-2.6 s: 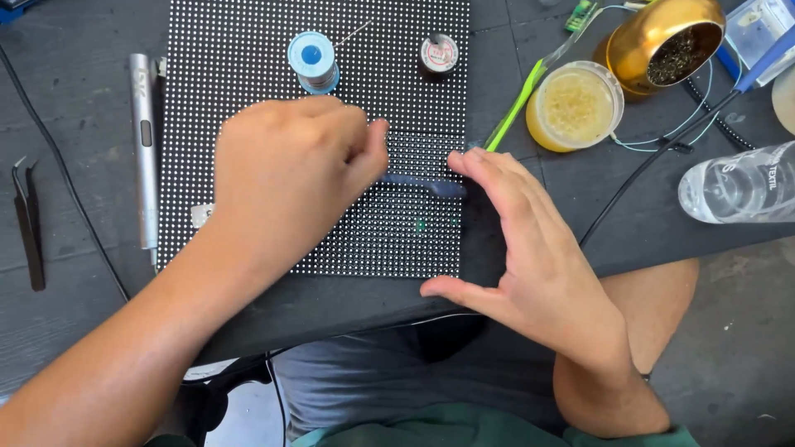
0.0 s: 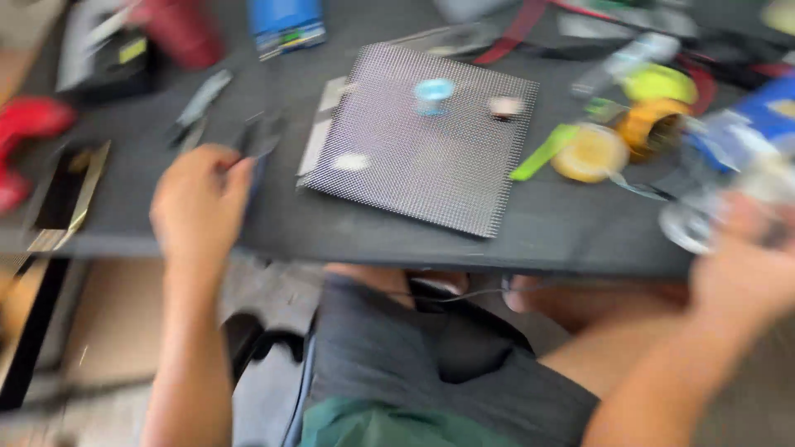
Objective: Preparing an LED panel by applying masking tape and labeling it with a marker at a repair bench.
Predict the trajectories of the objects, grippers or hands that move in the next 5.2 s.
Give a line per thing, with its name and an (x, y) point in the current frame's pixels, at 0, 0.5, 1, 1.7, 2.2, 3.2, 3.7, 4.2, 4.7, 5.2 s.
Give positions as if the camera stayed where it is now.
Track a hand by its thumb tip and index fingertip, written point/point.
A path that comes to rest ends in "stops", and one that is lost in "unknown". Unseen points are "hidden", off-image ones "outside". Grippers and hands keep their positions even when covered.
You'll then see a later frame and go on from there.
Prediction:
green toothbrush: (553, 143) (553, 143) (572, 130) (462, 131) (455, 128) (460, 167) (457, 174) (452, 158) (436, 160) (432, 161)
clear spray bottle: hidden (764, 226) (752, 226) (596, 278) (528, 245) (763, 210) (738, 201) stops
left hand: (249, 164)/(234, 165) (528, 178)/(545, 158) (565, 154)/(559, 131) (450, 114)/(444, 124) (450, 85)/(411, 111) (455, 125)/(423, 143) (449, 131)/(425, 148) (443, 126)/(423, 137) (427, 122)/(410, 134) (425, 123)/(411, 137)

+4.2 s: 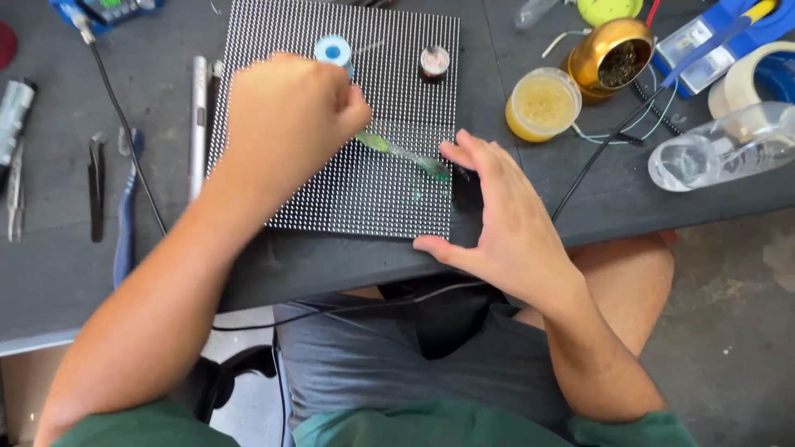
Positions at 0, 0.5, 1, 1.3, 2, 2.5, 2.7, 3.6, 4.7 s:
green toothbrush: (376, 143) (357, 149) (352, 152) (354, 150) (377, 154) (381, 156) (380, 151) (392, 174) (348, 152)
left hand: (353, 109)/(332, 129) (331, 108)/(314, 128) (329, 109)/(317, 131) (323, 107)/(304, 130) (357, 108)/(336, 134) (357, 115)/(337, 135) (354, 106)/(332, 133) (357, 117)/(340, 142) (329, 112)/(308, 131)

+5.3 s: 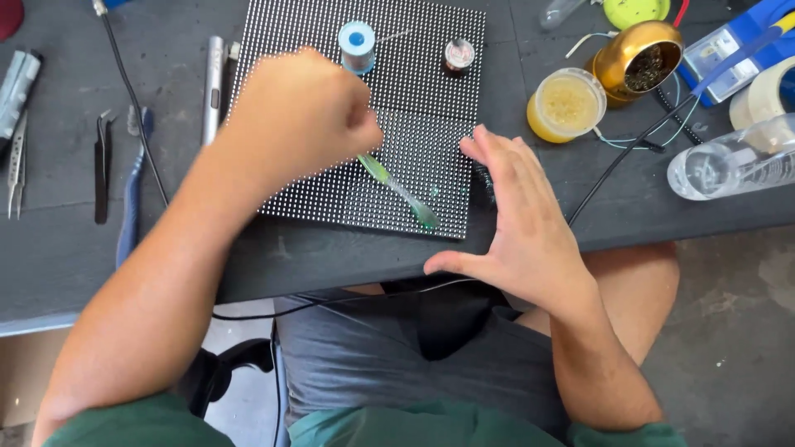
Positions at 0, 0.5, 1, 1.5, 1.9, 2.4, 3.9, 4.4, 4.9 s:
green toothbrush: (376, 170) (405, 184) (411, 166) (312, 60) (60, 139) (57, 164) (93, 163) stops
left hand: (361, 119)/(339, 135) (386, 118)/(363, 128) (382, 100)/(357, 119) (295, 12)/(246, 67) (50, 183)/(18, 198) (34, 231)/(31, 226) unknown
right hand: (422, 268)/(480, 129) (423, 269)/(481, 128) (425, 266)/(484, 127) (439, 269)/(495, 144) (451, 278)/(490, 179) (472, 280)/(475, 246) outside/(164, 336) (230, 292)/(235, 306) (315, 373)/(273, 350)

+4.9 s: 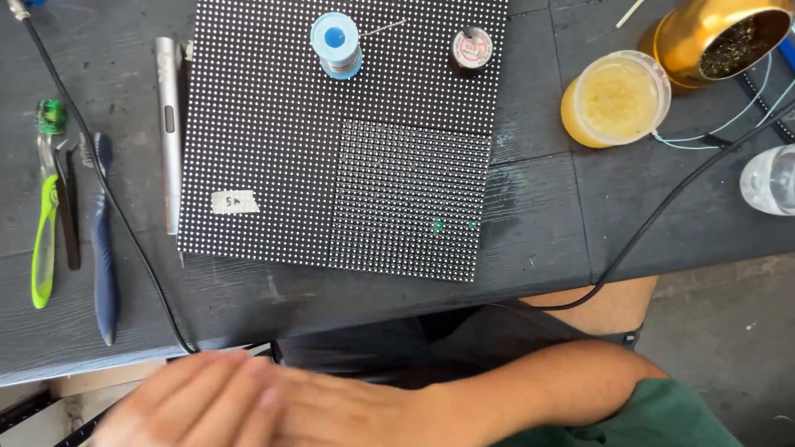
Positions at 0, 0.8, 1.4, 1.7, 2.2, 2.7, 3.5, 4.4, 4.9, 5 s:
left hand: (256, 407)/(269, 386) (383, 258)/(371, 216) (392, 246)/(374, 208) (393, 247)/(376, 209) (391, 250)/(377, 211) (389, 252)/(378, 213) (388, 254)/(377, 215) (384, 254)/(380, 163) (235, 141)/(202, 150) (172, 102)/(161, 143)
right hand: (304, 436)/(258, 411) (421, 294)/(455, 210) (421, 289)/(439, 217) (420, 287)/(441, 216) (417, 293)/(473, 197) (415, 292)/(471, 208) (414, 291)/(466, 198) (421, 295)/(461, 174) (485, 221)/(473, 221) (479, 230)/(470, 234)

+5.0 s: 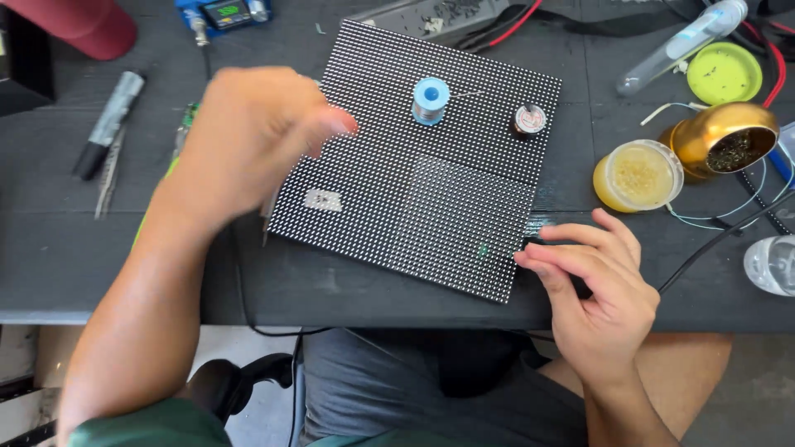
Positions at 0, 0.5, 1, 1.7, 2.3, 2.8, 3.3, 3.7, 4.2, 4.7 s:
masking tape roll: hidden hidden outside outside outside outside (703, 239) (583, 265) (515, 272) (443, 344)
grey marker pen: (112, 119) (112, 119) (112, 119) (112, 119) (112, 119) (112, 119) (112, 119) (95, 131) (114, 104) outside
black marker cap: (89, 161) (89, 161) (89, 161) hidden hidden hidden hidden hidden hidden (81, 274)
left hand: (349, 120)/(318, 147) (232, 54)/(206, 100) (294, 190)/(276, 192) (317, 209)/(292, 189) (277, 183)/(276, 160) (297, 190)/(281, 187) (147, 222)/(141, 211) (64, 190)/(57, 184) (99, 147)/(79, 126) (31, 324)/(28, 298)
right hand: (537, 254)/(527, 258) (578, 283)/(529, 269) (534, 282)/(531, 265) (550, 306)/(554, 285) outside outside (789, 337)/(759, 318) (618, 384)/(617, 326) (523, 352)/(522, 308) outside/(401, 398)

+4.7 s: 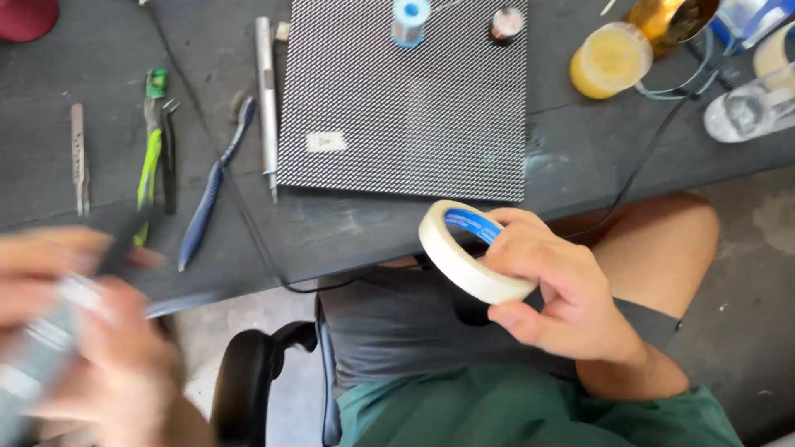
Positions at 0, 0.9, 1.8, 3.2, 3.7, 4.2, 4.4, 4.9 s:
masking tape roll: (476, 252) (437, 380) hidden hidden hidden (392, 342) (396, 332) (417, 329)
grey marker pen: (52, 335) outside (384, 312) hidden hidden (353, 311) (346, 308) (359, 297)
black marker cap: (122, 242) (419, 402) (424, 330) hidden (393, 326) (416, 305) (426, 289) (449, 292)
left hand: (100, 290)/(79, 271) (380, 424)/(410, 405) (407, 331)/(407, 327) unknown
right hand: (500, 308)/(483, 274) outside/(429, 392) (414, 337)/(416, 329) (394, 326)/(406, 320) (386, 326)/(388, 330) (420, 311)/(401, 318) (435, 299)/(410, 309) (448, 304)/(428, 306)

